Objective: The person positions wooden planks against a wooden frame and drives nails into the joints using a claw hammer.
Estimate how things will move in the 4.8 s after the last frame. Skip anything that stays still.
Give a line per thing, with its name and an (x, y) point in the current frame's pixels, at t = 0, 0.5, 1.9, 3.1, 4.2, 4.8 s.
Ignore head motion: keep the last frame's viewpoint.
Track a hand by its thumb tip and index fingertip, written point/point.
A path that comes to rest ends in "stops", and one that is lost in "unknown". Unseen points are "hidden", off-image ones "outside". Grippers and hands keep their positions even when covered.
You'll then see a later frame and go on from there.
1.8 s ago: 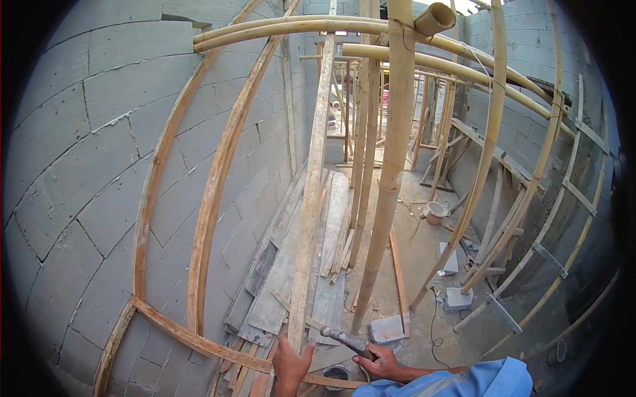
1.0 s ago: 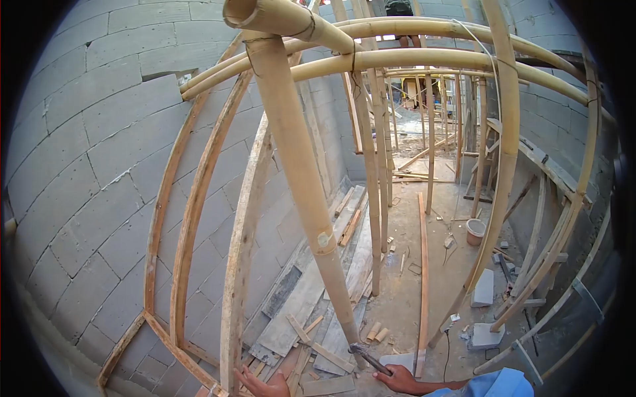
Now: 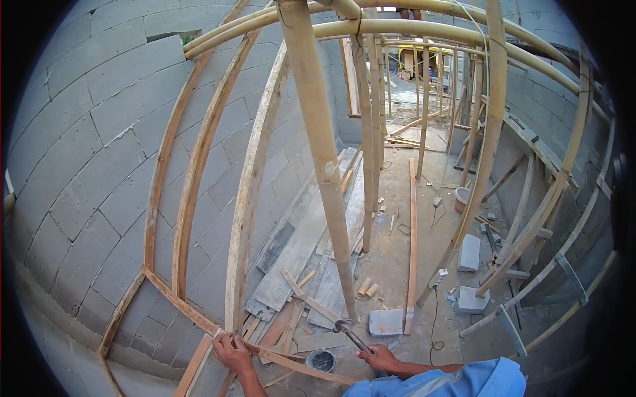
claw hammer: (354, 338) (358, 344) (338, 348) (334, 353) (331, 349) (337, 345)
long pale wooden plank: (248, 179) (249, 177) (252, 169) (248, 180) (252, 171) (255, 156)
left hand: (236, 339)/(229, 338) (233, 338)/(230, 341) (234, 340)/(231, 341) (232, 339)/(230, 341) (248, 344)/(232, 339) (247, 317)/(224, 307)
right hand: (357, 353)/(366, 360) (357, 360)/(366, 367) (342, 365)/(346, 364) (335, 368)/(349, 373) (330, 364)/(341, 368) (339, 361)/(344, 361)

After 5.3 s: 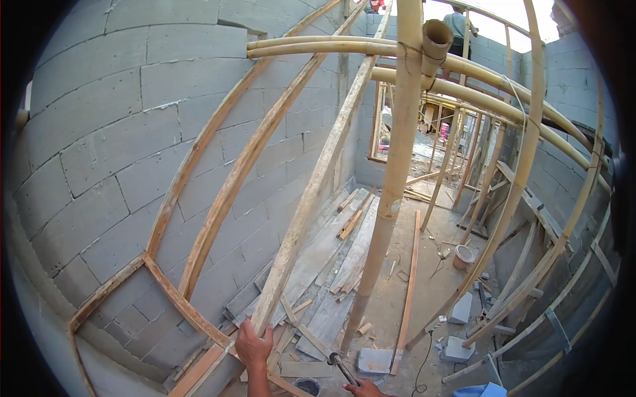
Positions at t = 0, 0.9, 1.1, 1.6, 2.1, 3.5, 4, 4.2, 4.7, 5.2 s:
claw hammer: (344, 370) (327, 380) (329, 379) (332, 386) (345, 390) hidden hidden hidden hidden hidden
long pale wooden plank: (316, 182) (298, 227) (287, 255) (272, 283) (277, 285) (314, 214) stops
left hand: (269, 329)/(251, 320) (268, 325)/(246, 316) (228, 332)/(228, 326) (259, 351)/(245, 336) (258, 352)/(246, 335) outside outside (374, 393)/(361, 388) (423, 346)/(411, 343) (429, 301)/(418, 299)
right hand: (343, 390)/(347, 384) (333, 395)/outside (333, 395)/outside outside outside (393, 379)/(400, 382) outside (437, 396)/outside (459, 332)/(459, 333) (477, 283)/(474, 285)

